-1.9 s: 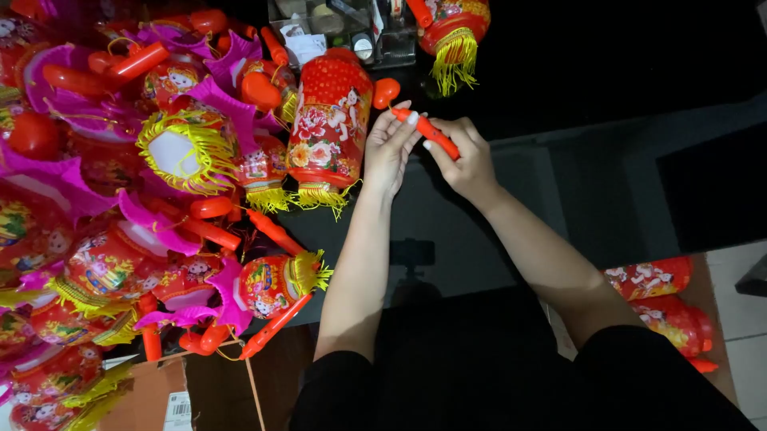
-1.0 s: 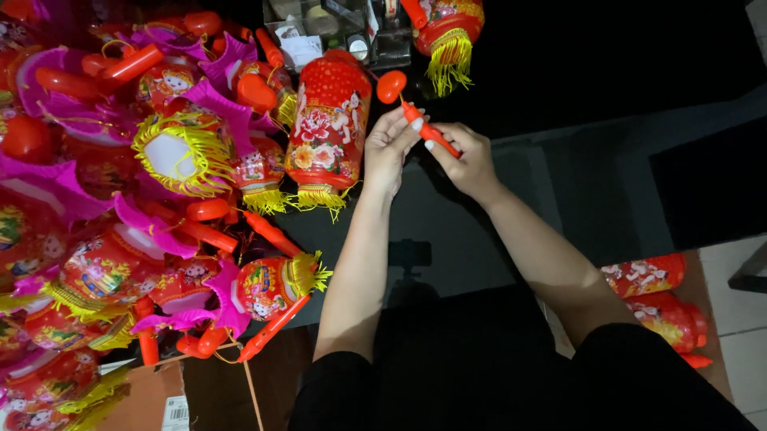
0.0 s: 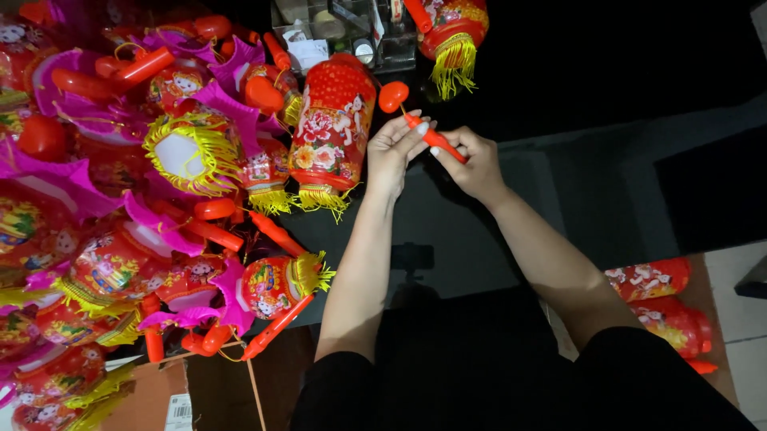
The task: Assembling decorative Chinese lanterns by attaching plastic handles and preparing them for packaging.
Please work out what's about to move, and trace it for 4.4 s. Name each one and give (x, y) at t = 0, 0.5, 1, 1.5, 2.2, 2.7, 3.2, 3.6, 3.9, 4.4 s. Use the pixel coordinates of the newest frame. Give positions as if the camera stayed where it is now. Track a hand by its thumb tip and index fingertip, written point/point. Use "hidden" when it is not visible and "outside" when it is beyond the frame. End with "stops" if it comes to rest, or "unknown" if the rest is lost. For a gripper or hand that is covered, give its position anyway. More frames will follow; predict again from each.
red plastic tube handle: (440, 141) (439, 145) (443, 153) stops
left hand: (427, 125)/(419, 110) (428, 125)/(423, 107) (428, 131)/(425, 110) (428, 135)/(425, 114) (424, 131)/(419, 113) (422, 134)/(419, 117) (426, 135)/(423, 118) (427, 129)/(432, 119) stops
right hand: (436, 149)/(439, 138) (428, 154)/(441, 143) (440, 140)/(436, 146) (447, 131)/(440, 170) (438, 145)/(428, 147) (434, 145)/(422, 147) (436, 140)/(433, 163) (440, 137)/(435, 160) (437, 139)/(431, 154) (438, 136)/(428, 149)

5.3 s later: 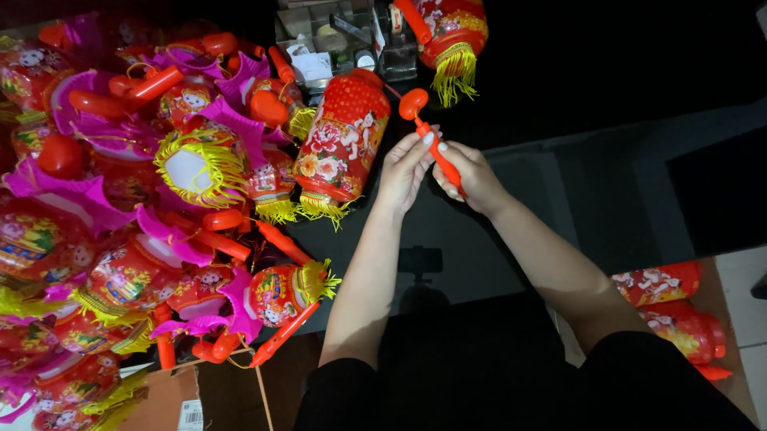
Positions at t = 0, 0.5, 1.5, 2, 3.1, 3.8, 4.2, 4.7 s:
red cylindrical lantern with yellow tassel: (343, 140) (343, 140) (366, 146) (406, 193) (415, 241) (439, 262) (401, 208) (393, 195)
red plastic tube handle: (445, 163) (453, 141) (452, 140) (472, 191) hidden hidden (461, 222) (465, 198)
left hand: (430, 137)/(433, 128) (466, 164)/(432, 122) (402, 173)/(340, 146) (409, 255)/(395, 193) (417, 285)/(386, 216) (426, 298)/(392, 227) (385, 218)/(391, 195) (340, 196)/(393, 183)
right hand: (440, 145)/(430, 159) (459, 126)/(440, 137) (449, 129)/(439, 130) (472, 162)/(450, 171) (486, 267)/(477, 234) (480, 242)/(478, 203) (457, 206)/(459, 200) (471, 185)/(466, 176)

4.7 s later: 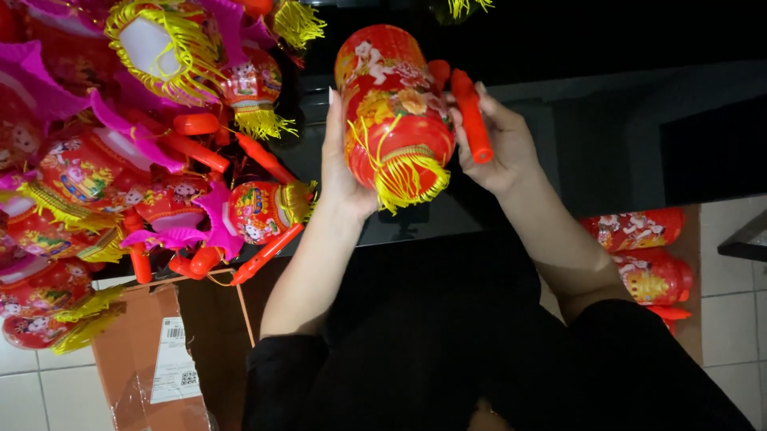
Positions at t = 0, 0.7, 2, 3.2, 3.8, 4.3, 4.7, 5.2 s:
red cylindrical lantern with yellow tassel: (393, 110) (362, 93) (322, 84) stops
red plastic tube handle: (472, 117) (469, 86) (467, 80) (452, 71) (458, 72) stops
left hand: (336, 96)/(395, 90) (375, 94)/(332, 46) (434, 62)/(440, 53) (415, 56)/(422, 46) (415, 52)/(420, 45) (411, 51)/(416, 48) (411, 53)/(417, 46) (419, 53)/(427, 41)
right hand: (480, 102)/(476, 92) (467, 65)/(453, 78) (466, 93)/(471, 74) (489, 73)/(491, 102) (482, 81)/(484, 102) (476, 79)/(481, 97) (475, 88)/(484, 103) (473, 85)/(481, 81)

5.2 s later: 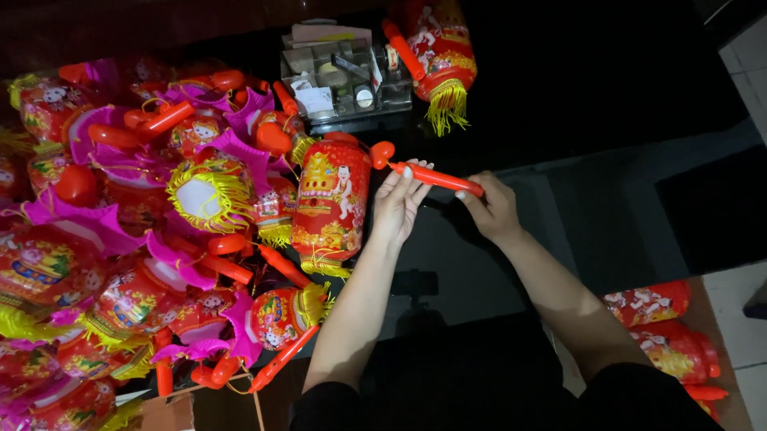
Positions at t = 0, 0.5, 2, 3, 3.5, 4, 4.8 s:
red plastic tube handle: (445, 181) (448, 189) (415, 230) (453, 159) (424, 183) (432, 169) (433, 192)
pair of blue and white batteries: hidden hidden (406, 188) (427, 195) (426, 196) (429, 186) (435, 169)
left hand: (410, 170)/(415, 160) (414, 171)/(416, 174) (396, 166)/(413, 168) (417, 174)/(428, 175) (401, 170)/(415, 164) (419, 174)/(421, 167) (399, 166)/(404, 165)
right hand: (459, 190)/(465, 186) (457, 197)/(465, 199) (425, 242)/(414, 245) (430, 174)/(439, 152) (415, 193)/(412, 170) (433, 175)/(430, 152) (431, 199)/(429, 196)

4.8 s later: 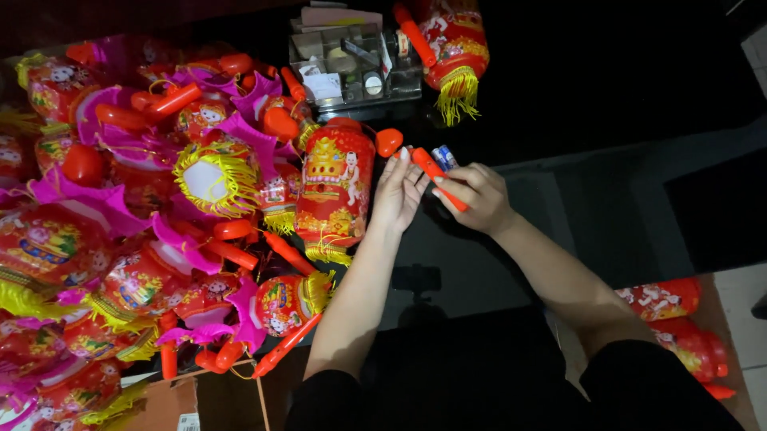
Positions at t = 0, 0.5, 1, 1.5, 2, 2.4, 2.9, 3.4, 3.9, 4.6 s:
right hand: (437, 186)/(435, 182) (441, 183)/(442, 173) (440, 182)/(441, 174) (444, 185)/(450, 176) (455, 166)/(449, 185) (442, 183)/(444, 170) (440, 182)/(445, 169) (448, 176)/(447, 190) (442, 182)/(446, 168) (441, 182)/(447, 173)

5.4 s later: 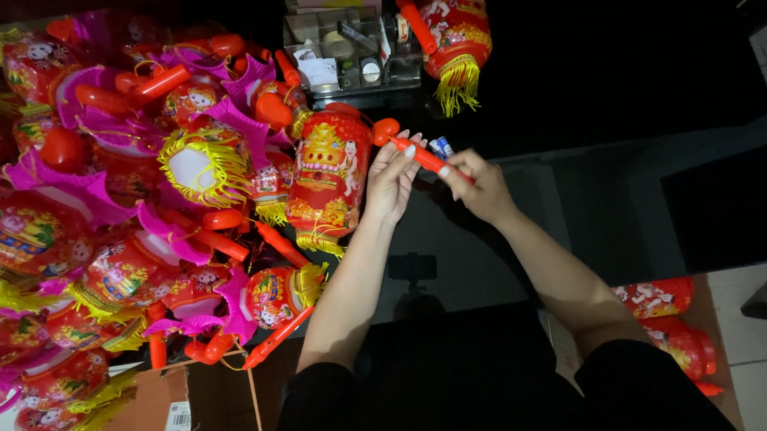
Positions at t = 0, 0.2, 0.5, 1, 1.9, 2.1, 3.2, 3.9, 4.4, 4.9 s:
red plastic tube handle: (440, 166) (441, 165) (440, 166) (441, 165) (443, 165) (440, 166) (440, 167) (441, 164) (443, 160) (441, 151)
left hand: (412, 150)/(407, 133) (411, 149)/(405, 132) (410, 148)/(405, 132) (409, 146)/(404, 131) (411, 148)/(406, 132) (411, 149)/(406, 132) (415, 150)/(409, 133) (418, 152)/(413, 136) (424, 149)/(417, 131) (394, 188)/(341, 138)
right hand: (444, 171)/(446, 167) (440, 178)/(447, 162) (434, 184)/(449, 156) (437, 176)/(450, 161) (437, 173)/(454, 164) (442, 168)/(455, 172) (436, 175)/(449, 166) (447, 165)/(455, 172) (442, 165)/(453, 160) (447, 165)/(456, 153)

